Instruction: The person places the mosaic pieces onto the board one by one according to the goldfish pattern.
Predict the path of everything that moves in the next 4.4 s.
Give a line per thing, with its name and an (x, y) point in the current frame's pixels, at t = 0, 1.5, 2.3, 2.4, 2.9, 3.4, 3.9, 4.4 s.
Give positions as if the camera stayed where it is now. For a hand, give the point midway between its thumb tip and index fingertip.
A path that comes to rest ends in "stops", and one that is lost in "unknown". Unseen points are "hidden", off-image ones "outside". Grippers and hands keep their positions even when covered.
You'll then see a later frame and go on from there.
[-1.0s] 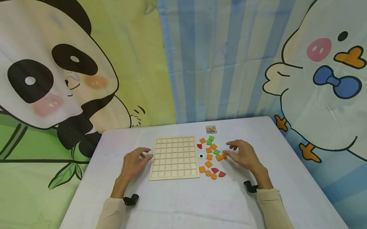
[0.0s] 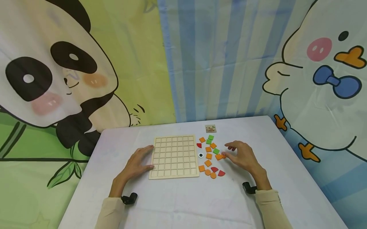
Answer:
orange rounded mosaic piece: (213, 176) (213, 176) (213, 176) (213, 176) (213, 176) (213, 176) (206, 167) (198, 165)
right hand: (223, 151) (215, 162) (214, 167) (213, 169) (211, 178) (211, 178) (204, 169) (196, 167)

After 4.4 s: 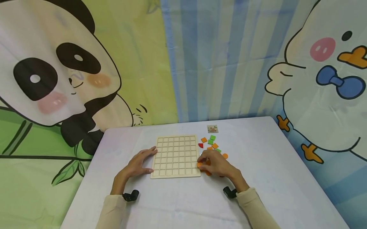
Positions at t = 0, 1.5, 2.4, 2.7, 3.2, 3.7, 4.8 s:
orange rounded mosaic piece: (200, 165) (166, 159) (159, 160) stops
right hand: (197, 167) (163, 160) (156, 161) (155, 161) (158, 159) (173, 156) (204, 170)

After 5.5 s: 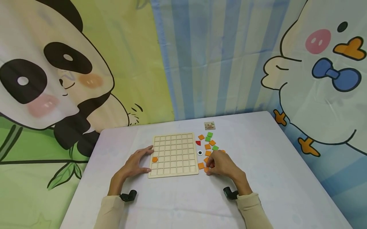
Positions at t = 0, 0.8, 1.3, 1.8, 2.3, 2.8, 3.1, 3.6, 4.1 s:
orange rounded mosaic piece: (206, 170) (206, 168) (204, 166) (198, 164) (191, 160) (183, 156) (177, 155) (170, 152) (163, 149)
right hand: (206, 172) (206, 170) (203, 168) (197, 166) (189, 162) (181, 157) (175, 157) (168, 153) (160, 151)

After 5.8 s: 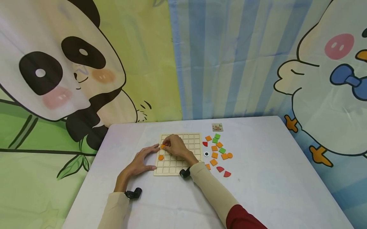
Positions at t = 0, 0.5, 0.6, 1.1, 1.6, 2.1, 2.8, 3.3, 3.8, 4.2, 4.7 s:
right hand: (161, 146) (161, 146) (161, 146) (167, 144) (179, 144) (198, 144) (222, 151) (228, 156) stops

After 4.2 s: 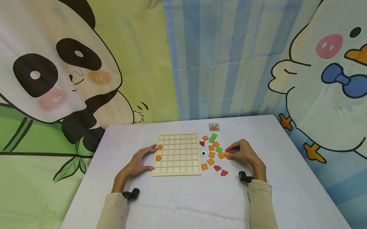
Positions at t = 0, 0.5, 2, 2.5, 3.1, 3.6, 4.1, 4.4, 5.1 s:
orange rounded mosaic piece: (227, 154) (227, 152) (201, 156) (191, 158) (182, 161) (174, 163) (166, 163) stops
right hand: (226, 155) (226, 154) (200, 157) (189, 161) (179, 162) (171, 164) (163, 164) stops

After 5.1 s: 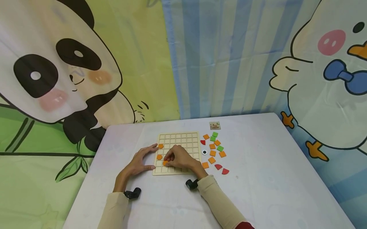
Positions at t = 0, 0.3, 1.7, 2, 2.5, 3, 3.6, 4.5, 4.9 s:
right hand: (163, 164) (163, 164) (178, 157) (183, 156) (188, 155) (196, 154) (202, 154) (210, 156) (211, 156)

